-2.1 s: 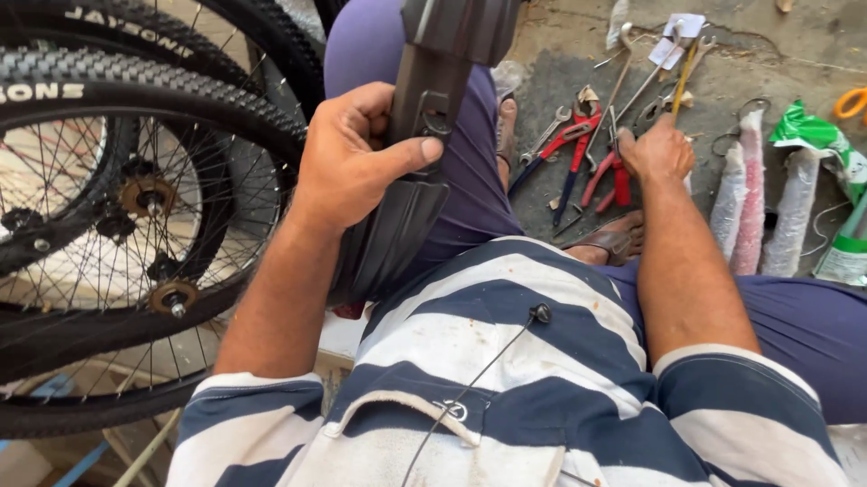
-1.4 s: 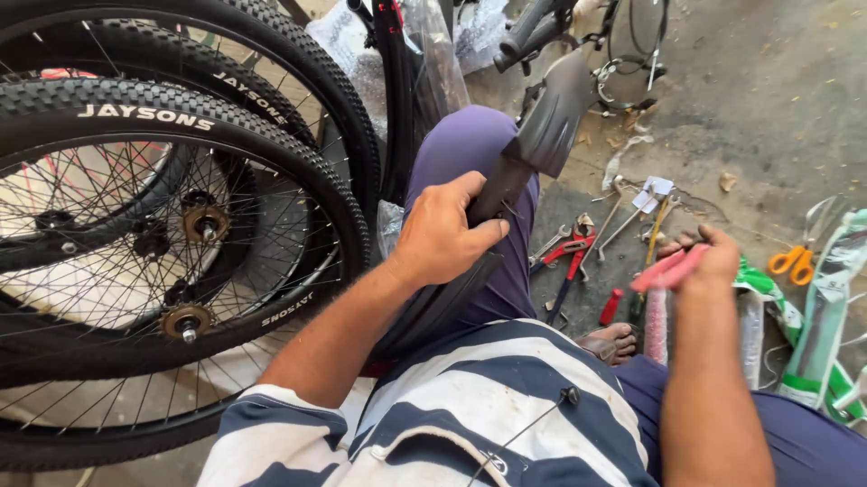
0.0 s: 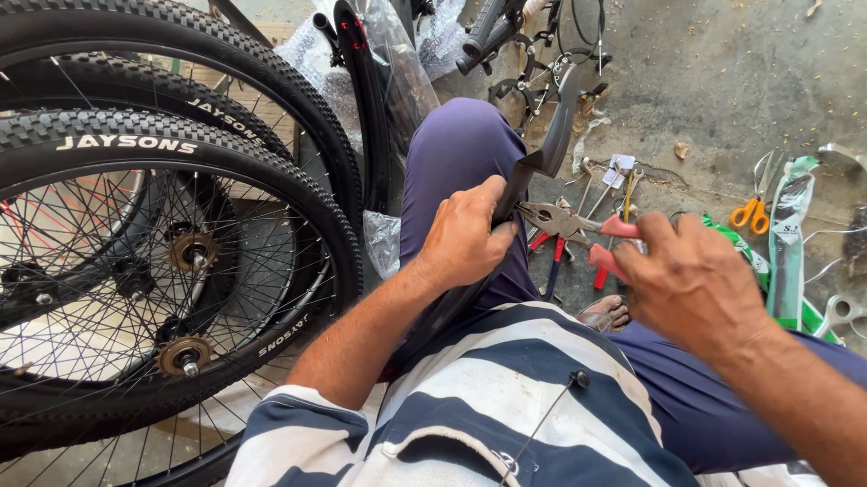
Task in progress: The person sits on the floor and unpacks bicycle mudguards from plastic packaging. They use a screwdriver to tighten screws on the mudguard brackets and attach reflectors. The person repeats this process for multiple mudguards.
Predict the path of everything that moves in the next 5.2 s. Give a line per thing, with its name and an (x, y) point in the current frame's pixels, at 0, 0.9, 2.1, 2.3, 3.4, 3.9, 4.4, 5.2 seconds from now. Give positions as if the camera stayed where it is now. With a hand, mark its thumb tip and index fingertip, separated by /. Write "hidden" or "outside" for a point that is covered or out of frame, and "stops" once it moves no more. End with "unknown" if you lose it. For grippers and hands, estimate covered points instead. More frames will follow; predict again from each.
black plastic mudguard: (507, 206) (478, 209) (500, 224) (501, 222) (508, 218) (509, 219) (507, 215) (501, 216)
red-handled screwdriver: (600, 279) (600, 279) (570, 279) (569, 279) (559, 277) (553, 272) (559, 270) (572, 267)
left hand: (513, 226)/(496, 208) (486, 233)/(469, 213) (507, 259)/(491, 181) (508, 254)/(494, 178) (506, 253)/(499, 181) (505, 250)/(502, 181) (507, 249)/(502, 179) (505, 235)/(490, 201)
right hand: (603, 261)/(632, 246) (570, 216)/(590, 217) (587, 306)/(570, 279) (589, 305)/(570, 279) (578, 307)/(561, 277) (571, 293)/(566, 273) (562, 294)/(559, 270) (595, 301)/(591, 281)

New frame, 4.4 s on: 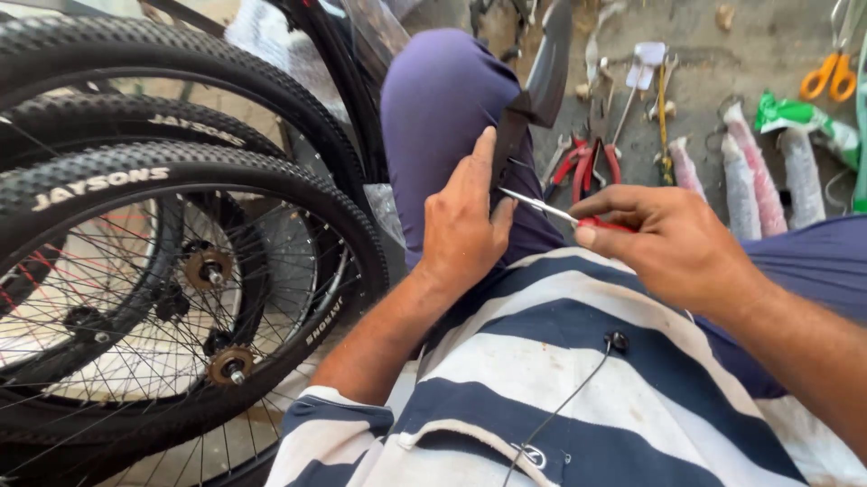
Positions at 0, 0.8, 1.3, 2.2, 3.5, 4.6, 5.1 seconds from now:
red-handled screwdriver: (572, 219) (585, 213) (581, 219) (573, 216) hidden (644, 219) (644, 219)
clear plastic sleeve: (383, 214) (383, 214) (383, 214) (383, 214) (383, 214) outside (674, 115)
left hand: (512, 202)/(487, 125) (504, 189)/(480, 153) (505, 191)/(479, 158) (504, 187)/(484, 153) outside (659, 147)/(681, 140) outside/(655, 15)
right hand: (580, 244)/(573, 217) (618, 248)/(611, 225) (620, 253)/(600, 228) (597, 239)/(583, 210) (802, 134)/(839, 115) outside outside

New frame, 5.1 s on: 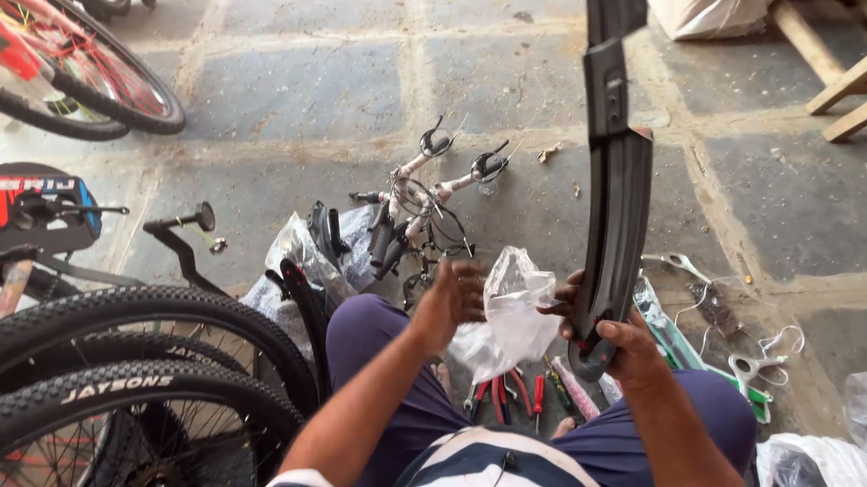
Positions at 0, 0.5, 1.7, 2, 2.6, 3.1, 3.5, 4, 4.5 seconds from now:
black plastic mudguard: (618, 142) (637, 178) (606, 359) (576, 285) (449, 278) (415, 299) (408, 297) (400, 303) (406, 305)
clear plastic sleeve: (507, 314) (506, 281) (542, 289) (547, 263) (441, 266) (417, 292) (407, 290) (400, 295) (405, 301)
left hand: (446, 264)/(484, 273) (475, 251)/(481, 240) (582, 355)/(624, 308) (626, 446)/(663, 410) (445, 333)/(444, 295) (351, 304)/(371, 287) (364, 224)/(355, 238) (401, 273)/(401, 265) (413, 280)/(413, 272)
right hand: (604, 327)/(575, 277) (607, 355)/(611, 296) (659, 432)/(664, 354) (610, 392)/(643, 346) (495, 337)/(495, 290) (459, 336)/(447, 339) (466, 322)/(453, 319) (456, 344)/(443, 346) (413, 268)/(393, 266)

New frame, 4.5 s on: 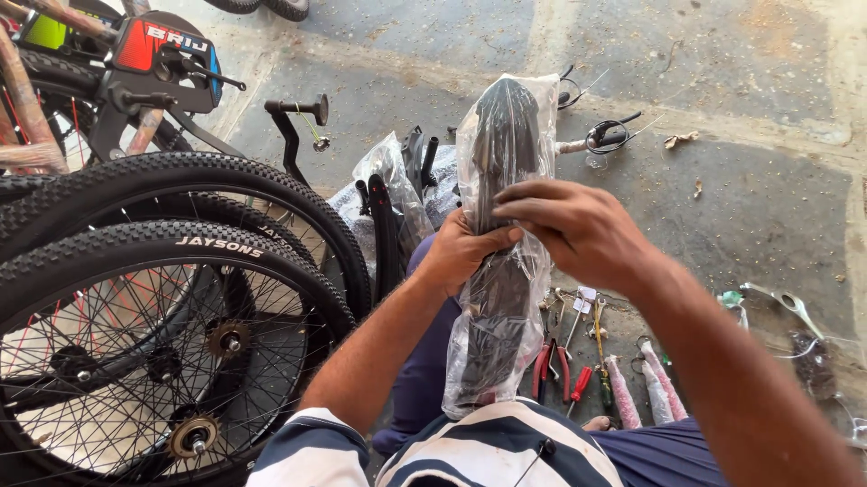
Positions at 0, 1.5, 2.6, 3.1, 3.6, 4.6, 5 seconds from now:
black plastic mudguard: (501, 254) (504, 250) (475, 240) hidden hidden hidden hidden
clear plastic sleeve: (504, 250) (501, 246) (471, 234) hidden hidden hidden hidden
left hand: (514, 231)/(513, 224) (512, 231)/(521, 223) (474, 232)/(410, 169) unknown
right hand: (526, 219)/(505, 212) (523, 218)/(514, 215) (486, 321)/(484, 288) (520, 367)/(515, 362) (600, 382)/(601, 374) (709, 472)/(730, 470) outside

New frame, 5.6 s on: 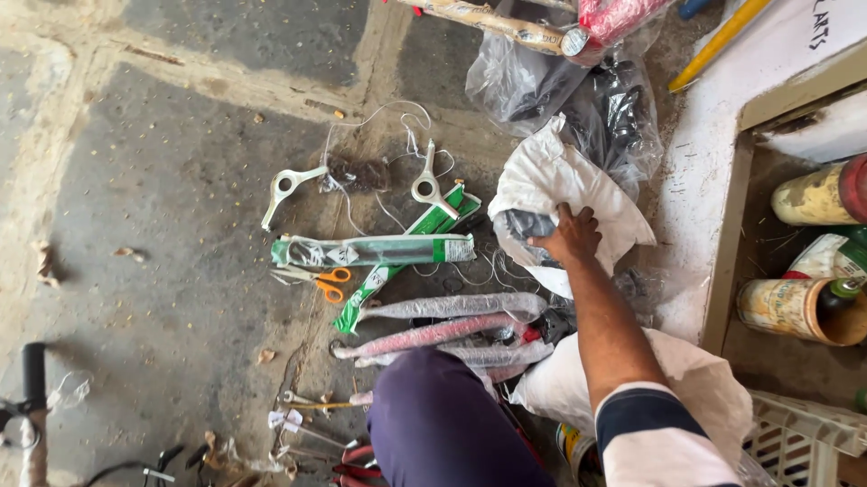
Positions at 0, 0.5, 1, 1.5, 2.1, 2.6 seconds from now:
white sack of parts: (566, 206) (558, 232) stops
bagged black SN Booster bicycle part: (526, 78) (526, 78) (524, 88) (485, 169) (366, 346) (256, 386)
left hand: (285, 458)/(261, 436) (337, 357)/(318, 313) (326, 363)/(322, 320) (336, 343)/(324, 306) (230, 439)/(227, 393) outside
right hand: (528, 243)/(562, 204) (513, 156)/(524, 131) (511, 121)/(512, 108) (545, 211)/(546, 207) (566, 348)/(576, 303) (513, 330)/(495, 313)

